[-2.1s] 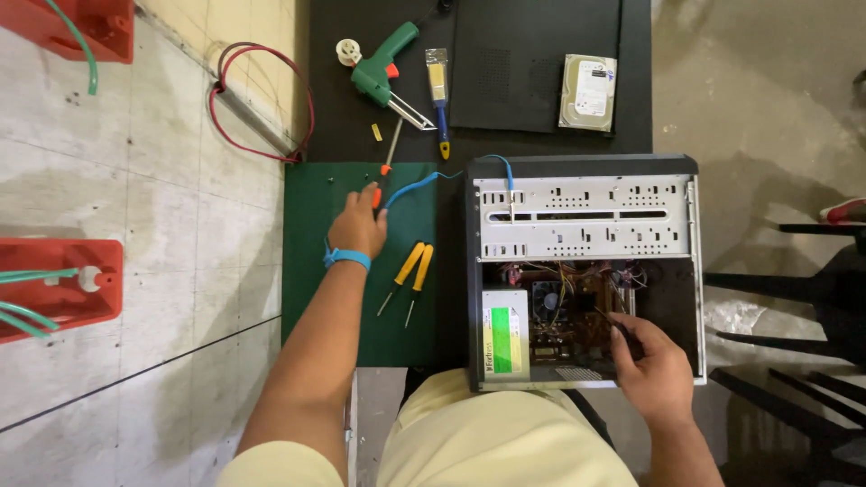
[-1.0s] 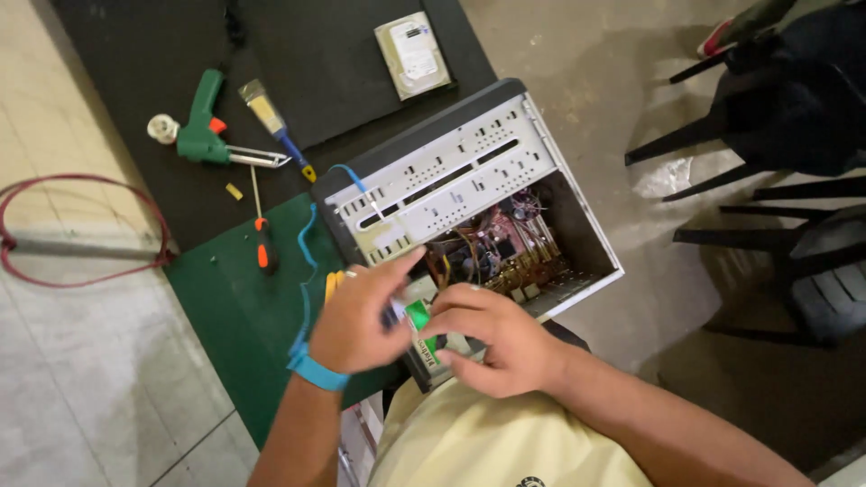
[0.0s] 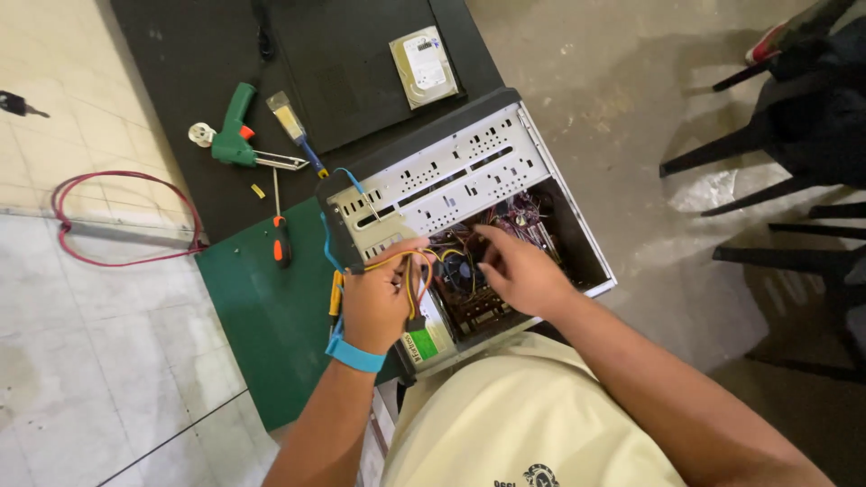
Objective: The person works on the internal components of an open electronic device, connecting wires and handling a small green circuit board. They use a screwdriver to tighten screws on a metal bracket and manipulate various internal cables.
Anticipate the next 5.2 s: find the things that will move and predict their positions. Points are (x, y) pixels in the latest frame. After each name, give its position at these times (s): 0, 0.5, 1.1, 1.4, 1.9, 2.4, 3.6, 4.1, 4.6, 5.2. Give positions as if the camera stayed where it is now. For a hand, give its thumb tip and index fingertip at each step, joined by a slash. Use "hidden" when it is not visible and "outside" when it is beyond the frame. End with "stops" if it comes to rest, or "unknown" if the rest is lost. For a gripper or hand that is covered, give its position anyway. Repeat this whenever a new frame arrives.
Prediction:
hard disk drive: (424, 66) (424, 66) (424, 66) (424, 66) (424, 66) (424, 66) (422, 57) (424, 55) (381, 58) (361, 287)
yellow, red and black power cable bundle: (413, 275) (498, 333) (483, 306) (397, 278) (397, 284) (391, 285) hidden hidden (360, 267) (360, 267)
left hand: (416, 258)/(429, 246) (493, 324)/(503, 313) (476, 307)/(485, 298) (399, 290)/(405, 271) (383, 274)/(381, 281) (372, 288)/(369, 295) (438, 68)/(406, 66) (454, 71)/(400, 36) (378, 41)/(380, 34) (385, 334)/(323, 258)
right hand: (482, 269)/(475, 232) (489, 282)/(484, 267) (498, 284)/(478, 249) (482, 291)/(467, 283) (423, 292)/(414, 274) (555, 246)/(538, 248) unknown

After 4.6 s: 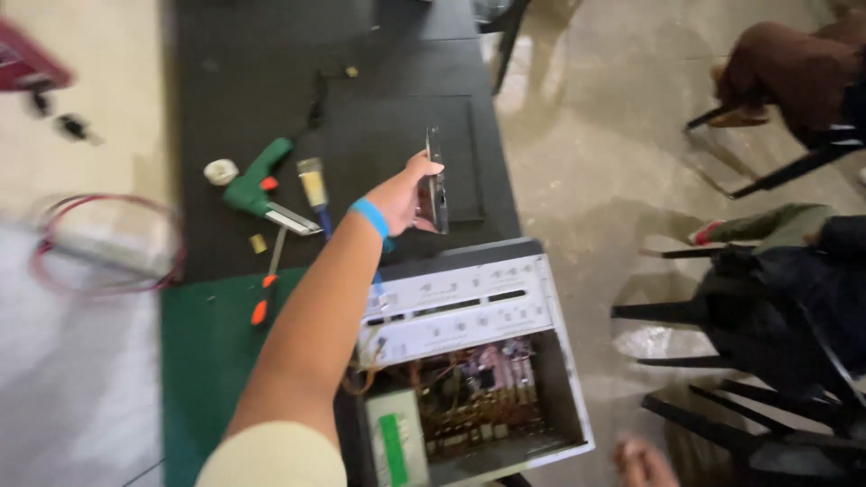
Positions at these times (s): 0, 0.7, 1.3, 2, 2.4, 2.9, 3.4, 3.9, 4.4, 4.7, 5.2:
orange and black screwdriver: (269, 279) (269, 279) (263, 280) (313, 422) (427, 419) (444, 436) (445, 421) (453, 385) (564, 396) (559, 468) outside
hard disk drive: (434, 183) (370, 420) (478, 422) (481, 446) (450, 444) (465, 468) (474, 471) (475, 463) (466, 478) (479, 427) (502, 441)
left hand: (439, 171)/(437, 160) outside/(337, 378) (279, 299)/(254, 287) (335, 432)/(340, 433) (478, 474)/(447, 436) outside/(472, 456) (477, 443)/(482, 452) (483, 440)/(477, 429) (460, 464)/(501, 442) (470, 426)/(494, 407) (483, 427)/(505, 391)
right hand: (631, 434)/(620, 433) (362, 430)/(358, 382) (464, 411)/(471, 358) (491, 423)/(464, 372) (463, 403)/(420, 403) (467, 388)/(452, 370) (444, 355)/(434, 365) (458, 331)/(446, 341) (583, 338)/(573, 356) (529, 448)/(523, 437) outside

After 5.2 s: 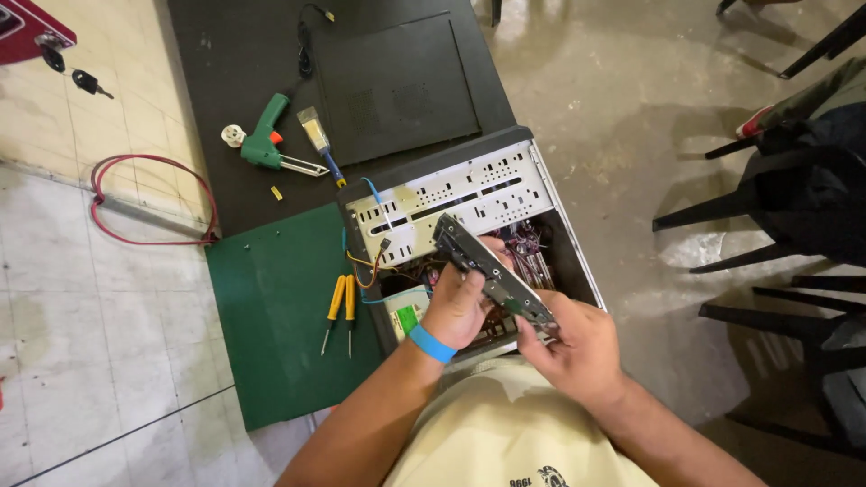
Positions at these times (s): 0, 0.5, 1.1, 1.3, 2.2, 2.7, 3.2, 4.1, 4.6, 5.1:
orange and black screwdriver: (601, 324) (651, 354) (610, 360) (602, 361) (627, 326) (533, 251) (541, 242) (529, 243) (598, 302) (592, 295)
hard disk drive: (495, 275) (527, 291) (536, 267) (532, 266) (532, 252) (525, 247) (527, 250) (523, 240) (520, 239) (517, 235)
left hand: (478, 268)/(502, 246) (523, 287)/(524, 268) (501, 292)/(496, 248) (496, 290)/(495, 255) (492, 288)/(494, 263) (491, 287)/(493, 263) (492, 289)/(492, 264) (478, 235)/(474, 181) (472, 229)/(476, 186) (467, 220)/(485, 195)
right hand: (517, 321)/(528, 311) (539, 320)/(570, 337) (548, 273)/(562, 297) (542, 275)/(551, 298) (539, 283)/(557, 279) (531, 258)/(548, 250) (534, 244)/(547, 242) (526, 261)/(534, 263) (521, 261)/(537, 269) (521, 249)/(537, 254)

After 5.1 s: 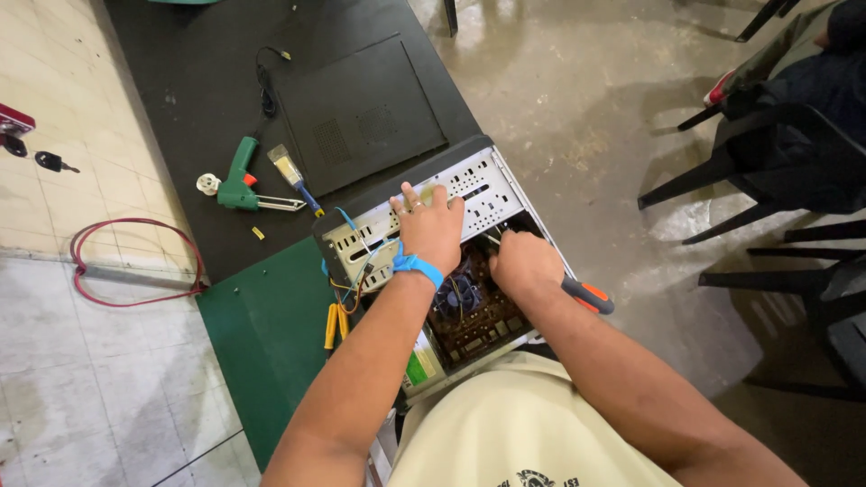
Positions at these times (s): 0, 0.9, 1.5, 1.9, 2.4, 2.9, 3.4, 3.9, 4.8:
orange and black screwdriver: (571, 287) (574, 283) (575, 281) (565, 272) (567, 269) (559, 262) (568, 265) (570, 266) (597, 280)
left hand: (440, 232)/(453, 205) (442, 232)/(451, 210) (440, 232)/(450, 206) (440, 235)/(449, 207) (441, 234)/(449, 211) (442, 233)/(450, 208) (450, 241)/(453, 205) (455, 242)/(456, 206) (307, 289)/(316, 285)

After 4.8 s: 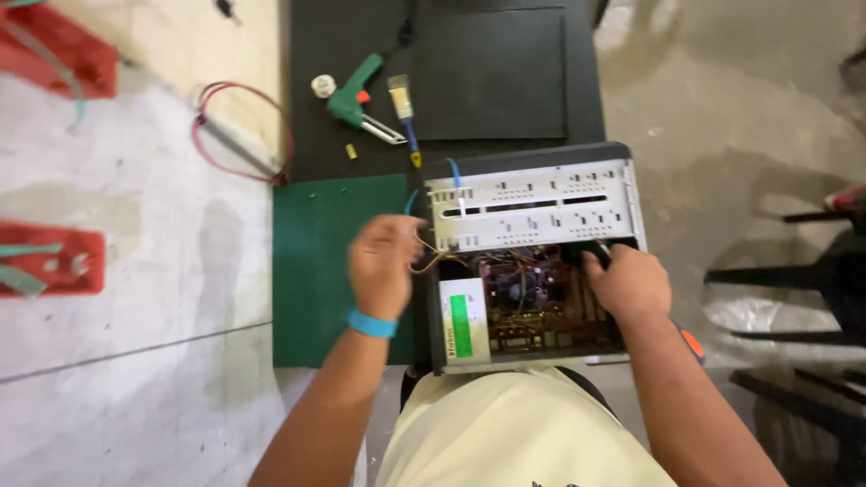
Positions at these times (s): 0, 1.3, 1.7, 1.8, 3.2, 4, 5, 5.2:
orange and black screwdriver: (686, 340) (657, 311) (655, 310) (653, 310) (659, 331) (659, 327) stops
left hand: (411, 228)/(421, 228) (576, 221)/(583, 220) (579, 229)/(582, 229) (578, 229)/(581, 228) (575, 263)/(575, 261) (566, 286)/(562, 249) (560, 281)/(562, 252) (560, 281)/(561, 259)
right hand: (590, 260)/(611, 271) (580, 265)/(600, 265) (585, 264)/(599, 265) (586, 264)/(599, 265) (597, 277)/(601, 280) (600, 276)/(603, 283) (600, 272)/(607, 275) (597, 268)/(606, 273)

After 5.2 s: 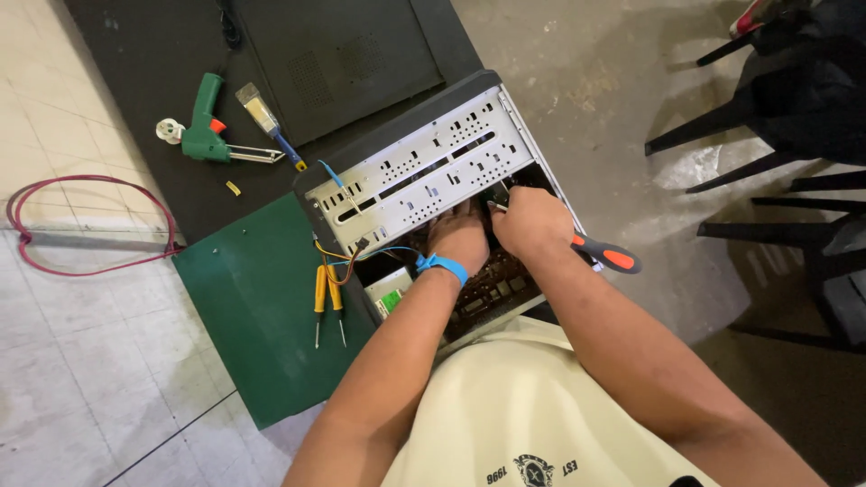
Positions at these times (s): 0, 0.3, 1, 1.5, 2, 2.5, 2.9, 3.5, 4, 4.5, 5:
orange and black screwdriver: (579, 241) (574, 233) (571, 228) (571, 227) (575, 228) (574, 233) (581, 238) (598, 258) (594, 263) (567, 238) (566, 227)
left hand: (478, 236)/(474, 212) (478, 237)/(475, 220) (479, 233)/(474, 223) (476, 234)/(474, 220) (475, 211)/(470, 187) (457, 186)/(466, 165) (461, 186)/(469, 173) stops
right hand: (501, 213)/(515, 211) (494, 206)/(512, 206) (493, 202)/(509, 206) (491, 200)/(508, 204) (495, 197)/(512, 201) (499, 208)/(512, 213) (506, 217)/(520, 222) (521, 245)/(534, 246) (517, 246)/(531, 244) (493, 211)/(507, 217) (482, 200)/(505, 209)

